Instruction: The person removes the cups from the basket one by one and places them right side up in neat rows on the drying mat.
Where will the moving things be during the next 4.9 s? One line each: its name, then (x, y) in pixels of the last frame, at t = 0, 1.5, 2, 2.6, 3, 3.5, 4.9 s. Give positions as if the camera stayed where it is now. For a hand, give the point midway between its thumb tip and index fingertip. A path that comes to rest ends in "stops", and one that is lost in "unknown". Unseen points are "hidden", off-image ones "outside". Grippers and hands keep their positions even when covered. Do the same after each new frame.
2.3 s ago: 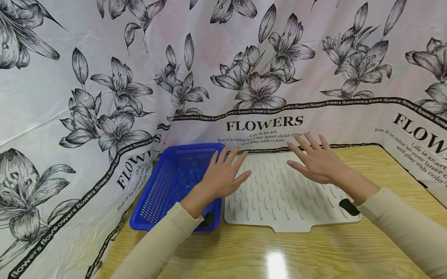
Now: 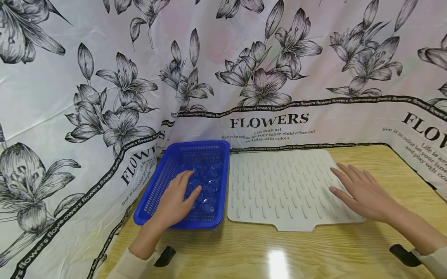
clear blue cup: (184, 194) (184, 194) (184, 194) (184, 196) (185, 196) (184, 194) (182, 182)
left hand: (201, 179) (187, 189) (189, 193) (190, 194) (191, 194) (191, 192) (190, 178)
right hand: (333, 177) (343, 199) (342, 202) (343, 204) unknown

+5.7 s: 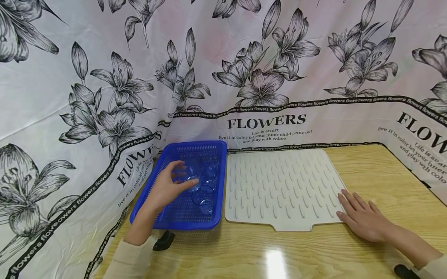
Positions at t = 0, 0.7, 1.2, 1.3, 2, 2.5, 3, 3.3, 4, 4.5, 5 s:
clear blue cup: (185, 176) (194, 173) (203, 170) (205, 170) (225, 166) (237, 167) (248, 169) (256, 168) (271, 168) (277, 164) (282, 158)
left hand: (195, 170) (203, 167) (211, 165) (213, 164) (232, 162) (242, 163) (253, 165) (261, 164) (276, 165) (281, 161) (285, 154)

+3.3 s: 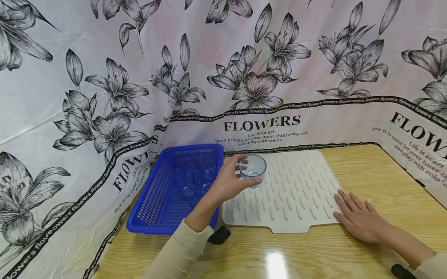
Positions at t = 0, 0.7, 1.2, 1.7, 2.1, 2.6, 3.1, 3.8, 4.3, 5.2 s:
clear blue cup: (252, 170) (267, 169) (273, 165) (278, 158) (283, 158) (286, 156) (290, 155) (292, 160) (294, 163) (295, 165)
left hand: (257, 166) (272, 166) (277, 162) (280, 155) (286, 155) (289, 154) (293, 153) (295, 157) stops

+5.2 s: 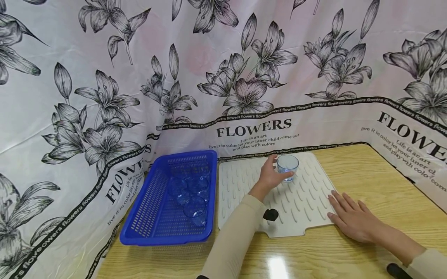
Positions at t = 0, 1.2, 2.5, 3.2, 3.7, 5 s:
left hand: (288, 162) (281, 164) (270, 168) (257, 173) (247, 177) (207, 182)

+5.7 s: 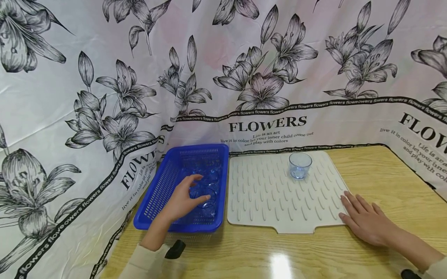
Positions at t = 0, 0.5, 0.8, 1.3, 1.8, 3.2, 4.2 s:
clear blue cup: (207, 206) (207, 206) (207, 206) (207, 206) (206, 200) (204, 183) (211, 174)
left hand: (211, 186) (208, 190) (210, 192) (212, 196) (212, 198) (211, 178) (217, 167)

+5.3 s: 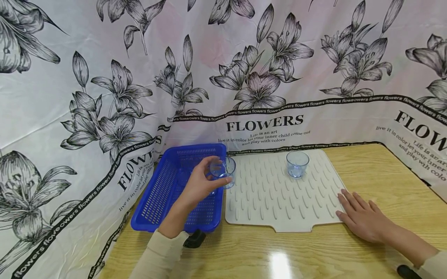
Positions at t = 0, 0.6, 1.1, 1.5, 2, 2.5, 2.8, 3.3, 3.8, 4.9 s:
clear blue cup: (222, 171) (229, 171) (236, 170) (243, 169) (253, 169) (267, 171) (274, 171) (283, 173) (290, 175) (298, 181)
left hand: (228, 167) (234, 167) (241, 167) (248, 166) (258, 166) (272, 167) (279, 167) (288, 169) (295, 171) (303, 178)

